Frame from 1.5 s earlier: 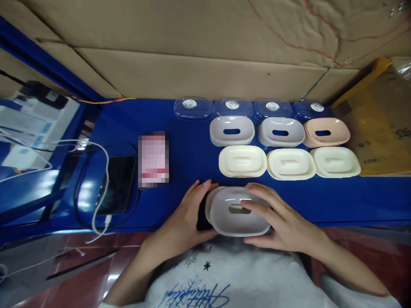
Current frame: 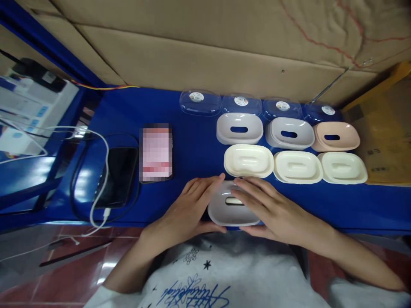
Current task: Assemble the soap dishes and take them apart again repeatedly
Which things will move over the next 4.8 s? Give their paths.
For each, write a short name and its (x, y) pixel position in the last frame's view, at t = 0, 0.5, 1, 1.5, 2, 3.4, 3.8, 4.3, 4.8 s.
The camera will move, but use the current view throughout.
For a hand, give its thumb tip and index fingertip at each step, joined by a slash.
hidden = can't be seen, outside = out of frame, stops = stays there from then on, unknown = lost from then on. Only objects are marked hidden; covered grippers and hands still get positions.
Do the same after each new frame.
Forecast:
clear soap dish lid: (200, 103) (200, 103) (200, 103) (199, 100) (196, 114) (235, 200) (232, 203) stops
left hand: (228, 232)/(226, 175) (224, 229)/(233, 191) (224, 230)/(233, 192) (215, 219)/(230, 200) (217, 220)/(227, 187) (225, 225)/(215, 171) (224, 223)/(231, 186) (224, 228)/(230, 184) (226, 234)/(222, 176)
right hand: (245, 223)/(232, 194) (239, 228)/(229, 202) (246, 214)/(229, 179) (197, 115)/(194, 93) (200, 131)/(186, 105) (235, 223)/(228, 202) (233, 226)/(227, 205) (234, 228)/(225, 204) (233, 232)/(224, 204)

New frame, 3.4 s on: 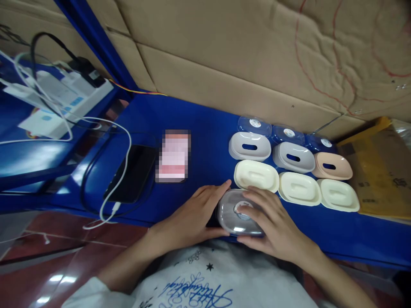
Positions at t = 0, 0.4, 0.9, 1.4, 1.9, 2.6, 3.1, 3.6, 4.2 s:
cream soap dish tray: hidden hidden hidden hidden hidden hidden hidden (239, 228) (237, 246)
gray slotted soap dish body: (243, 215) (241, 218) (243, 220) (243, 218) (243, 221) (245, 221) (248, 225) (246, 240) (244, 244)
clear soap dish lid: (243, 211) (240, 214) (241, 215) (241, 215) (243, 218) (243, 218) (246, 221) (246, 220) (244, 225)
left hand: (231, 235)/(231, 181) (230, 234)/(242, 196) (229, 239)/(242, 194) (232, 245)/(236, 186) (232, 250)/(239, 192) (231, 250)/(242, 195) (227, 238)/(243, 206) (219, 271)/(231, 198) (217, 238)/(230, 207)
right hand: (240, 235)/(237, 212) (238, 238)/(235, 215) (239, 240)/(234, 213) (237, 244)/(233, 214) (240, 247)/(238, 218) (240, 244)/(235, 217) (249, 251)/(251, 211) (254, 238)/(258, 212) (255, 241)/(255, 213)

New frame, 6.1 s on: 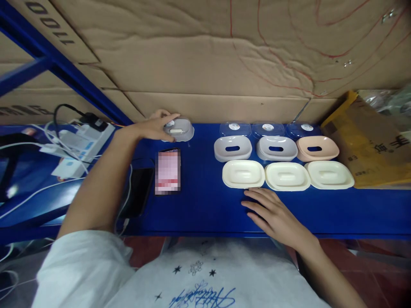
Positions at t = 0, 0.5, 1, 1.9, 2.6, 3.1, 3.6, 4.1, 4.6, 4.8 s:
cream soap dish tray: (243, 174) (243, 174) (243, 174) (234, 207) (232, 208) (235, 207) (234, 205) (234, 206) (234, 212) (233, 210)
gray slotted soap dish body: (233, 148) (233, 148) (233, 148) (232, 148) (241, 204) (235, 209) (234, 206) (234, 208) (235, 214) (234, 212)
left hand: (177, 136)/(178, 115) (203, 147)/(213, 118) (226, 165)/(240, 153) (217, 223)/(223, 191) (220, 228)/(221, 186) (223, 236)/(223, 189) (222, 230)/(224, 189) (223, 233)/(223, 189) (222, 240)/(226, 195) (223, 236)/(226, 195)
right hand: (250, 214)/(241, 205) (250, 214)/(241, 204) (249, 208)/(243, 194) (241, 162)/(233, 139) (257, 219)/(243, 195) (251, 221)/(237, 199) (250, 219)/(234, 197) (249, 220)/(236, 191) (247, 232)/(234, 193) (249, 233)/(234, 191)

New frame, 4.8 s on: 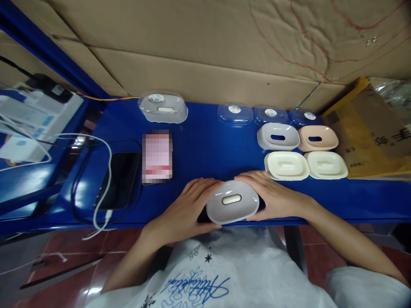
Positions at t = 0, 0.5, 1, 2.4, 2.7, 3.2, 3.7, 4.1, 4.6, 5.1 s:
cream soap dish tray: (231, 199) (232, 200) (232, 199) (229, 195) hidden hidden hidden (223, 136) (205, 109) (207, 110)
gray slotted soap dish body: (232, 202) (233, 202) (233, 201) (231, 198) (232, 200) (233, 199) (232, 192) (223, 137) (205, 110) (207, 111)
clear soap dish lid: (235, 114) (234, 113) (233, 123) (234, 195) (233, 196) (233, 195) (232, 188) (222, 130) (204, 104) (206, 104)
left hand: (220, 225)/(226, 184) (223, 229)/(226, 184) (223, 229)/(227, 182) (221, 219)/(216, 174) (222, 220)/(222, 178) (221, 217)/(222, 178) (218, 210)/(218, 174) (216, 208)/(222, 177) (216, 209)/(223, 181) (217, 208)/(227, 181)
right hand: (248, 223)/(234, 180) (235, 121)/(235, 97) (232, 139)/(231, 116) (245, 213)/(227, 190) (244, 215)/(227, 192) (241, 221)/(227, 191) (239, 210)/(226, 185) (226, 148)/(220, 128) (209, 118)/(202, 92) (292, 176)/(283, 154)

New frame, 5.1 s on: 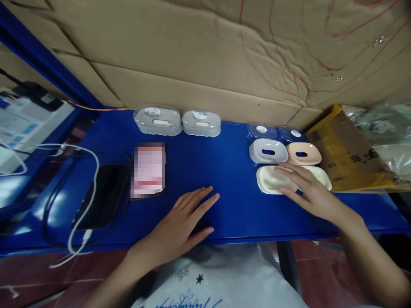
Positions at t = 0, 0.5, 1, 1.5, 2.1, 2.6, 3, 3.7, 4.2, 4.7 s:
cream soap dish tray: (277, 179) (225, 196) (225, 202) (222, 207) (225, 205) (222, 211) (221, 212) (220, 210) (220, 206) (224, 205)
gray slotted soap dish body: (268, 151) (268, 151) (269, 151) (254, 164) (225, 206) (222, 213) (221, 215) (220, 213) (221, 208) (225, 208)
left hand: (209, 224)/(220, 195) (210, 228)/(217, 194) (209, 228)/(216, 208) (209, 225)/(213, 193) (210, 227)/(210, 190) (212, 237)/(217, 194) (213, 240)/(217, 194) (213, 237)/(217, 193) (213, 230)/(214, 190) (212, 230)/(215, 188)
right hand: (282, 190)/(273, 168) (229, 229)/(211, 208) (270, 165)/(272, 145) (253, 182)/(256, 152) (226, 230)/(224, 190) (222, 238)/(220, 196) (224, 239)/(220, 198) (224, 236)/(221, 201) (233, 225)/(221, 193) (262, 135)/(262, 119)

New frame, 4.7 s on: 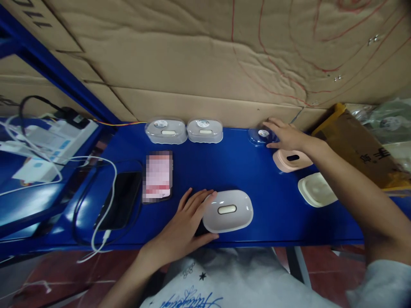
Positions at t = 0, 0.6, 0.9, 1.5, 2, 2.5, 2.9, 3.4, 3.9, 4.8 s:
cream soap dish tray: (227, 209) (227, 210) (228, 213) hidden hidden hidden hidden hidden hidden (247, 144)
gray slotted soap dish body: (228, 211) (228, 212) (228, 215) (228, 218) (228, 219) (228, 219) (227, 220) (227, 220) (229, 220) (246, 144)
clear soap dish lid: (263, 136) (242, 166) (234, 210) (228, 215) (227, 216) (227, 216) (226, 217) (225, 216) (227, 216) (245, 139)
left hand: (216, 233)/(217, 192) (218, 236)/(215, 191) (220, 241)/(208, 187) (218, 241)/(214, 192) (219, 242)/(217, 194) (219, 242)/(218, 194) (218, 242)/(216, 195) (218, 241)/(221, 198) (218, 240)/(222, 199) (215, 233)/(222, 200)
right hand: (264, 139)/(264, 123) (246, 179)/(237, 156) (245, 226)/(229, 199) (236, 236)/(221, 208) (236, 235)/(222, 208) (235, 236)/(220, 208) (235, 233)/(219, 209) (233, 239)/(219, 210) (236, 242)/(219, 208) (249, 152)/(241, 133)

